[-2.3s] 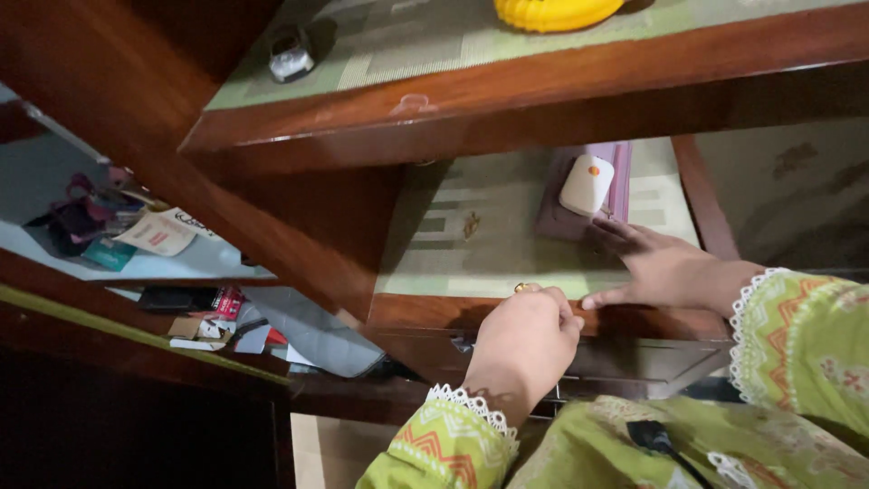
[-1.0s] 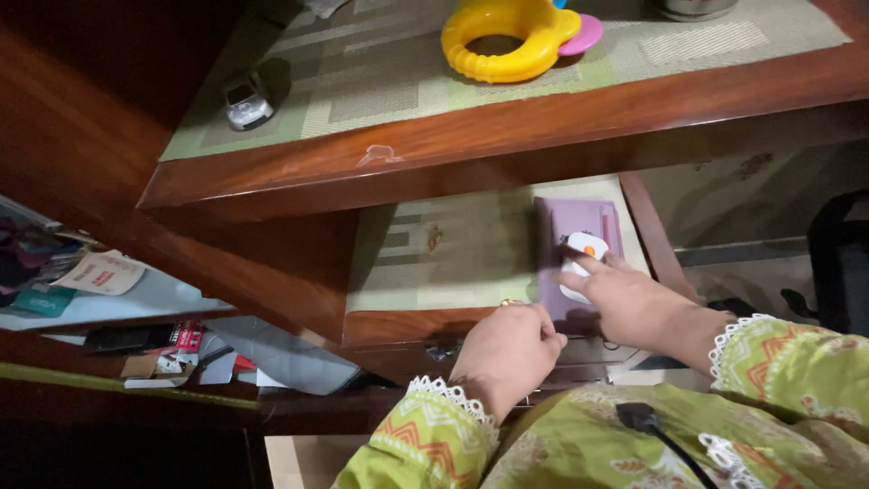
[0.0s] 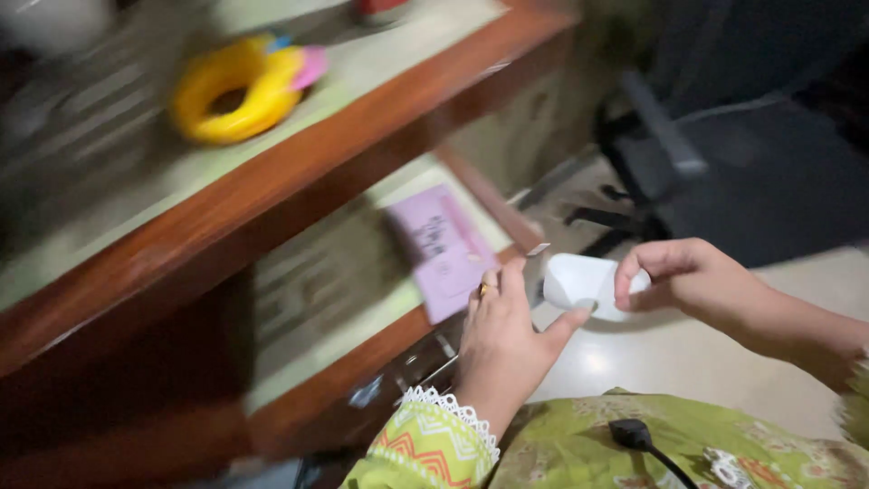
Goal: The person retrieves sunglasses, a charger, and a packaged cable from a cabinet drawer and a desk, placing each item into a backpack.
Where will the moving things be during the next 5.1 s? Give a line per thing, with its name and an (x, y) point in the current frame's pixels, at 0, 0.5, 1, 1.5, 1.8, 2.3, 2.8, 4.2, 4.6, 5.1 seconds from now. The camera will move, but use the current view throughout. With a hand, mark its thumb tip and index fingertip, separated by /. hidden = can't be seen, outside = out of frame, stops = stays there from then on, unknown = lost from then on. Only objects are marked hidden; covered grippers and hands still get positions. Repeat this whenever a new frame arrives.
white rounded rectangular charger: (595, 287) outside outside hidden hidden hidden hidden hidden hidden hidden
left hand: (582, 318)/(520, 266) outside outside unknown
right hand: (628, 301)/(626, 302) outside outside unknown

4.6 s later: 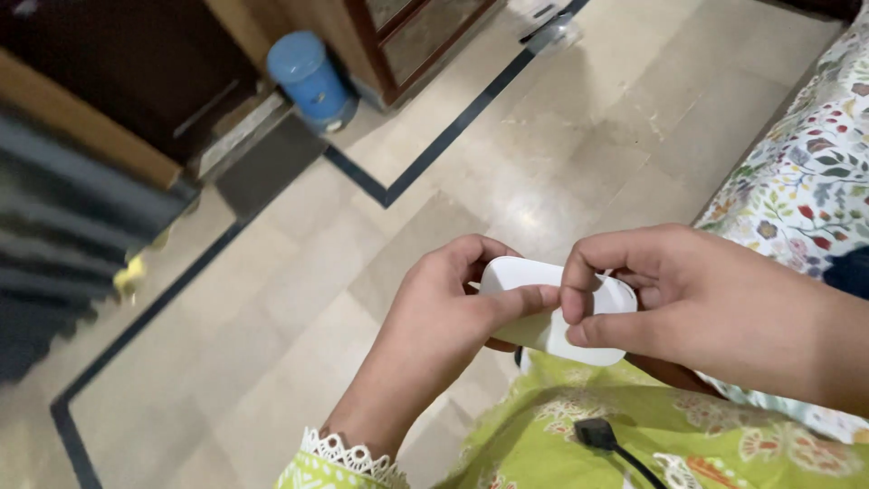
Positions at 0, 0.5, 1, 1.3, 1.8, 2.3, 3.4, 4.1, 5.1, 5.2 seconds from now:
white rounded rectangular charger: (557, 310) outside outside outside outside outside outside outside outside outside
left hand: (544, 290)/(523, 274) outside/(563, 10) outside outside outside outside outside outside outside outside
right hand: (573, 335)/(591, 318) (595, 53)/(612, 40) outside outside outside outside outside outside outside outside

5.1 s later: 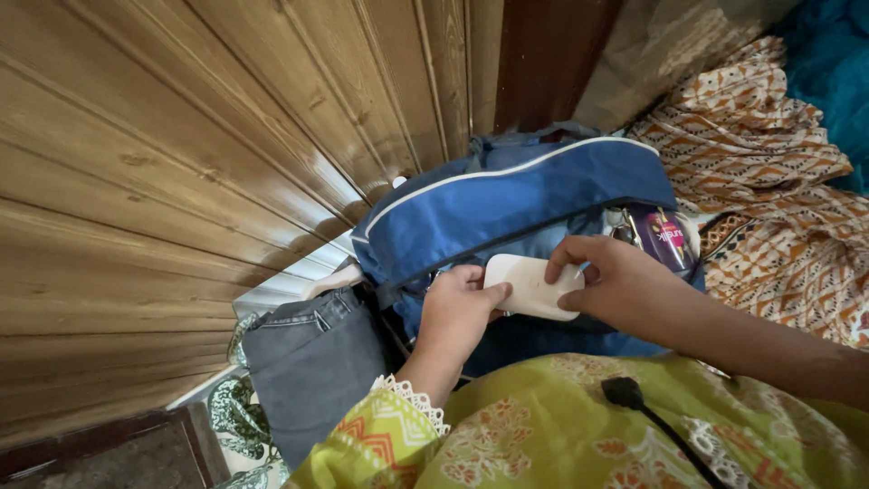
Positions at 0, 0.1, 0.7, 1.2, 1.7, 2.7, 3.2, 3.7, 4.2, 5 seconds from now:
white rounded rectangular charger: (534, 287) (532, 285) (503, 293) (473, 291) (464, 290) (468, 287) (468, 287) (468, 287) hidden hidden
left hand: (508, 285)/(506, 282) (507, 284)/(495, 274) (474, 293)/(460, 289) (474, 305)/(440, 296) (461, 314)/(460, 294) (483, 328)/(469, 284) (501, 336)/(492, 313) (670, 402)/(657, 372) outside outside
right hand: (559, 307)/(557, 286) (557, 305)/(554, 282) (539, 299)/(538, 284) (528, 297)/(529, 277) (524, 324)/(501, 306) (532, 347)/(516, 320) (558, 353)/(537, 329) (694, 451)/(679, 396) outside outside

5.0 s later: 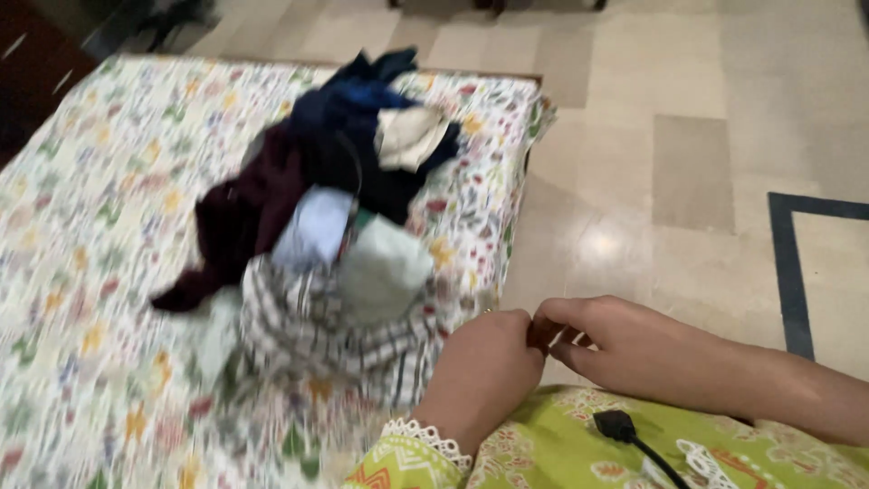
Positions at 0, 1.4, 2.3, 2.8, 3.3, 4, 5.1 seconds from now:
left hand: (530, 345)/(525, 346) outside/(652, 1) outside outside outside outside outside
right hand: (555, 347)/(532, 347) outside outside outside outside outside outside

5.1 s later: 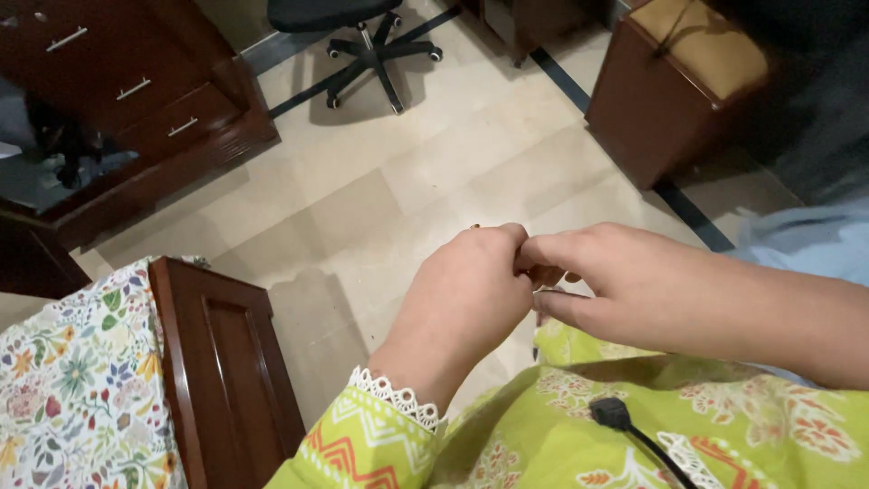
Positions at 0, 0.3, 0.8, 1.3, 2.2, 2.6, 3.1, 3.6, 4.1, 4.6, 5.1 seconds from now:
left hand: (519, 277)/(520, 274) (494, 127)/(500, 129) outside outside outside outside outside outside outside outside outside
right hand: (539, 305)/(521, 282) (502, 139)/(491, 138) outside outside outside outside outside outside outside outside outside

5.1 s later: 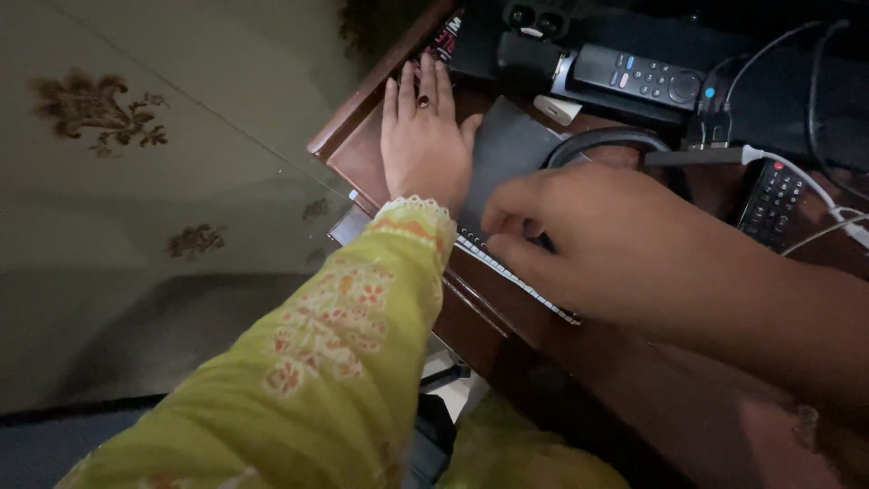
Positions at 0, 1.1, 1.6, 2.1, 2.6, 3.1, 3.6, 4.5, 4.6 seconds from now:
black and red packaged cable: (437, 52) (405, 184) outside outside outside outside outside hidden hidden
left hand: (477, 113)/(433, 59) (434, 251)/(396, 246) outside outside outside unknown
right hand: (495, 255)/(497, 236) (672, 474)/(658, 450) outside outside outside outside outside unknown

